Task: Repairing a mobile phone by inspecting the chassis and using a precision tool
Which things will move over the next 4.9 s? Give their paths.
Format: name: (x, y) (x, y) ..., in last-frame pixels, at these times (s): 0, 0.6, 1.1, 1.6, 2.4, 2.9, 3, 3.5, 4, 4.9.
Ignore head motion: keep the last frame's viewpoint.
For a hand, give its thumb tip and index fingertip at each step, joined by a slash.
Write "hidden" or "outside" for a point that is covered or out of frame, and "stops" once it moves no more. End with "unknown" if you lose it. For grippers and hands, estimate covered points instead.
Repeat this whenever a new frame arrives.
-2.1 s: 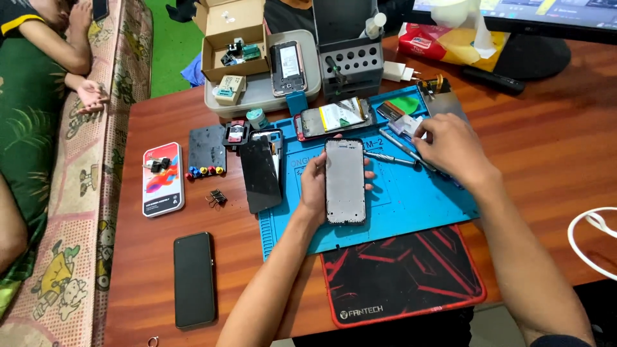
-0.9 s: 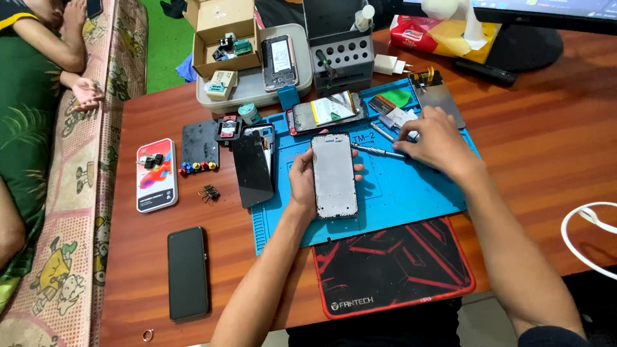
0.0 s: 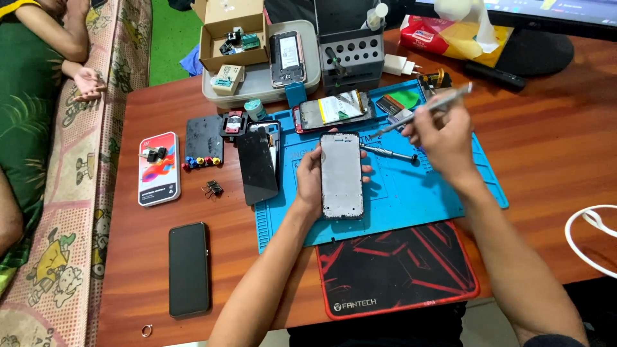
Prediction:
silver precision knife: (422, 111) (352, 179) (354, 181) (355, 189) (345, 193) (342, 196) (342, 196) (343, 192) (346, 189) (349, 190)
left hand: (312, 144)/(355, 141) (319, 144)/(339, 144) (316, 143)/(337, 126) (314, 145)/(336, 128) (312, 142)/(339, 128) (316, 142)/(336, 135) (314, 141)/(337, 134) (315, 139)/(336, 135) (315, 134)/(339, 135) (317, 137)/(341, 134)
right hand: (416, 106)/(423, 108) (337, 172)/(336, 161) (339, 167)/(335, 160) (335, 176)/(334, 172) (329, 181)/(330, 182) (325, 180)/(324, 178) (325, 179)/(324, 177) (324, 176)/(324, 175) (327, 174)/(330, 173) (330, 173)/(329, 173)

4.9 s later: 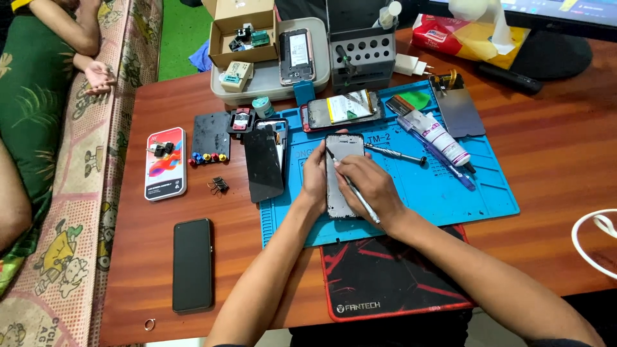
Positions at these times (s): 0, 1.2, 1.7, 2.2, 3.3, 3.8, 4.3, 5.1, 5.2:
silver precision knife: (356, 191) (360, 190) (366, 196) (361, 194) (357, 203) (357, 197) stops

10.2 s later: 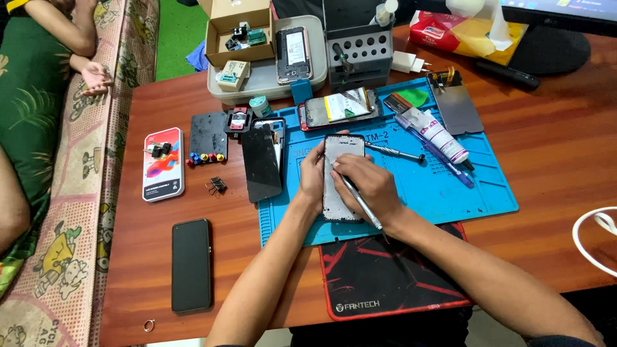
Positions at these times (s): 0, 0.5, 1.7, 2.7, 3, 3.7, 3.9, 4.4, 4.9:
silver precision knife: (358, 198) (358, 192) (365, 189) (370, 187) (368, 180) (385, 166) (396, 158) (390, 165) (388, 170)
left hand: (325, 138)/(352, 132) (329, 136)/(347, 139) (327, 141)/(341, 147) (321, 134)/(346, 135) (326, 133)/(348, 137) (331, 142)/(348, 147) (333, 150)/(349, 151) (333, 146)/(351, 154) (332, 141)/(352, 152)
right hand: (331, 171)/(334, 172) (332, 167)/(335, 169) (336, 165)/(338, 167) (338, 168)/(338, 169) (337, 158)/(338, 158) (349, 164)/(349, 159) (363, 152)/(361, 149) (352, 160)/(351, 157) (351, 160)/(351, 158)

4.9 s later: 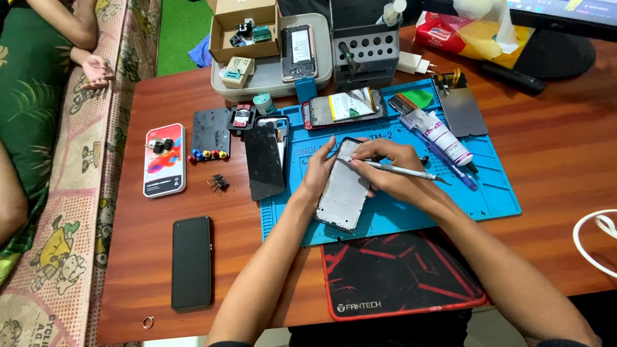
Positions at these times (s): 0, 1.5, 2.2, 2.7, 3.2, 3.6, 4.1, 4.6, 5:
grey phone chassis: (345, 184) (351, 176) (353, 171) (356, 167) (353, 162) stops
silver precision knife: (394, 170) (393, 163) (362, 170) (371, 168) (383, 166) (382, 161) (379, 157) (379, 162) (379, 162)
left hand: (337, 140)/(356, 151) (328, 137)/(353, 133) (324, 130)/(347, 136) (327, 123)/(350, 130) (331, 117)/(353, 117) (330, 111)/(353, 118) (327, 117)/(349, 120) (326, 127)/(348, 120) (328, 123)/(351, 118)
right hand: (357, 160)/(357, 157) (363, 147)/(365, 140) (338, 147)/(337, 141) (350, 142)/(347, 137) (355, 139)/(348, 136) (355, 135)/(347, 132) (353, 137)/(346, 132) stops

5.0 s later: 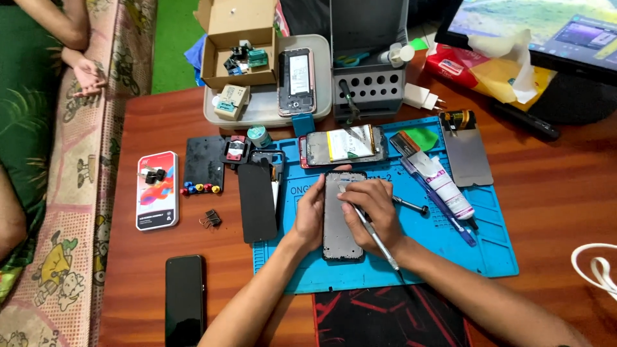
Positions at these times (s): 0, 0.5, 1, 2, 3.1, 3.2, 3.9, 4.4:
left hand: (323, 175)/(347, 168) (323, 172)/(347, 178) (323, 168)/(345, 179) stops
right hand: (345, 205)/(338, 197) (346, 202)/(341, 194) (344, 203)/(345, 195) (337, 212)/(336, 210) (335, 215)/(339, 212) (335, 216)/(340, 214) (334, 208)/(338, 204) (335, 214)/(341, 212)

